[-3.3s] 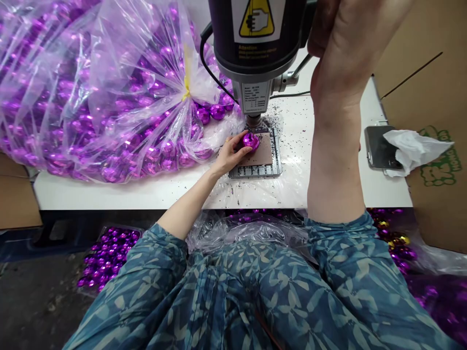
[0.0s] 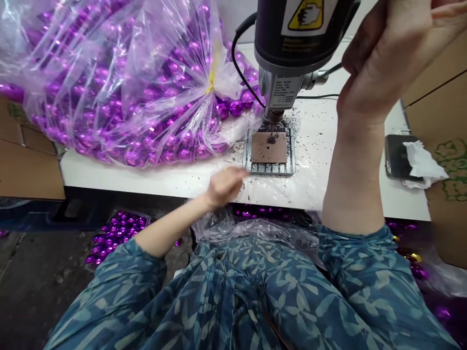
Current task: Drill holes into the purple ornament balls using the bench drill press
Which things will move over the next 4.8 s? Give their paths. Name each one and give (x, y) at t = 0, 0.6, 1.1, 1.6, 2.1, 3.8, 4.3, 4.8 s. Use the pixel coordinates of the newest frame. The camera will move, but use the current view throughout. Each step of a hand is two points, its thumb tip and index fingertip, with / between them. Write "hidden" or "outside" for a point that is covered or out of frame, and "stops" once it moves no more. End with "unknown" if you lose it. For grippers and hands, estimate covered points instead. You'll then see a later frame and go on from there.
purple ornament ball: (236, 108) (240, 110) (254, 139) (265, 141) (270, 143) hidden hidden hidden
purple ornament ball: (222, 111) (222, 111) (222, 111) (222, 111) (222, 111) (222, 111) (223, 103) (237, 125)
left hand: (238, 176)/(251, 173) (240, 108)/(242, 101) (255, 139)/(254, 133) (268, 147)/(264, 133) (273, 152)/(269, 133) (258, 228)/(268, 226) (227, 113)/(232, 107) (228, 116)/(242, 117)

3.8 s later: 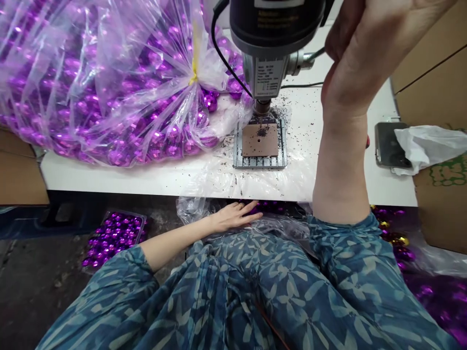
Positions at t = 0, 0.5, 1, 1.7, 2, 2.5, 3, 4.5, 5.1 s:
drill press feed lever: hidden (319, 47) (321, 47) (322, 50) (321, 52) (321, 53) (321, 60) hidden (318, 47)
purple ornament ball: (210, 101) (210, 94) (225, 117) (246, 130) (254, 131) (261, 134) (262, 134) (263, 195) hidden
left hand: (251, 222)/(262, 220) (215, 105)/(221, 98) (214, 107)/(229, 108) (240, 129)/(240, 121) (253, 134)/(248, 125) (263, 142)/(256, 127) (265, 141)/(258, 128) (265, 202)/(264, 188) (228, 131)/(238, 128)

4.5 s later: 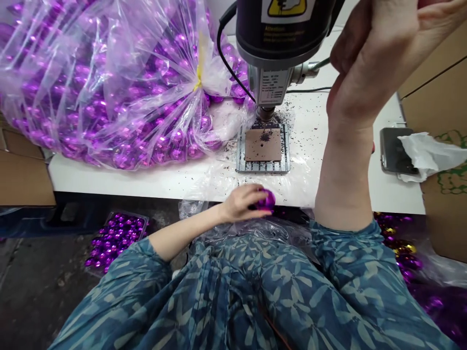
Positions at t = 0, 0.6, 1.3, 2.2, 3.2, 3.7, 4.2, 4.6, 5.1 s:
drill press feed lever: hidden (323, 59) (325, 58) (327, 63) (330, 63) (330, 63) (322, 74) (318, 80) (324, 63)
purple ornament ball: hidden hidden (212, 114) (237, 134) (260, 139) (264, 139) (264, 139) (264, 140) (259, 151)
left hand: (267, 208)/(267, 193) (231, 136)/(241, 133) (224, 119)/(217, 108) (231, 123)/(246, 132) (263, 144)/(260, 131) (268, 146)/(261, 132) (268, 146)/(261, 133) (268, 146)/(262, 133) (266, 159)/(258, 147)

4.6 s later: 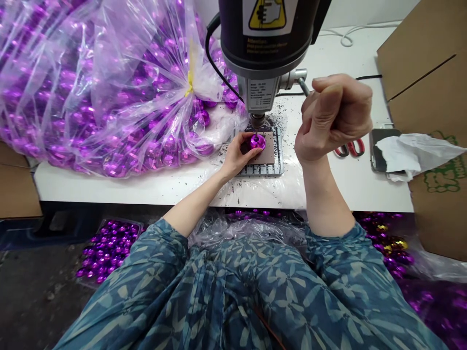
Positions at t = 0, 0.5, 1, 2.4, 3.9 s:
drill press feed lever: (304, 87) (310, 71) hidden (311, 70) (311, 72)
purple ornament ball: (258, 143) (252, 155) hidden hidden hidden
purple ornament ball: hidden hidden hidden (234, 137) (258, 143)
left hand: (261, 149)/(255, 136) (259, 163)/(251, 151) (247, 222)/(253, 218) (230, 124)/(234, 123) (261, 152)/(252, 136)
right hand: (331, 96)/(307, 86) outside/(376, 13) unknown

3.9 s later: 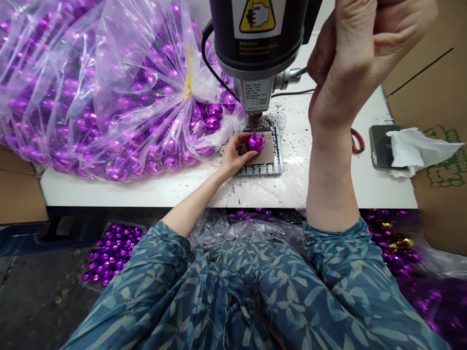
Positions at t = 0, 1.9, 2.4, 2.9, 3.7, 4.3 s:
purple ornament ball: (212, 123) (212, 123) (212, 123) (212, 120) (241, 140) (250, 139)
left hand: (260, 152)/(250, 136) (259, 163)/(249, 146) (252, 225)/(260, 215) (216, 129)/(216, 112) (237, 136)/(235, 131) (249, 140)/(242, 135)

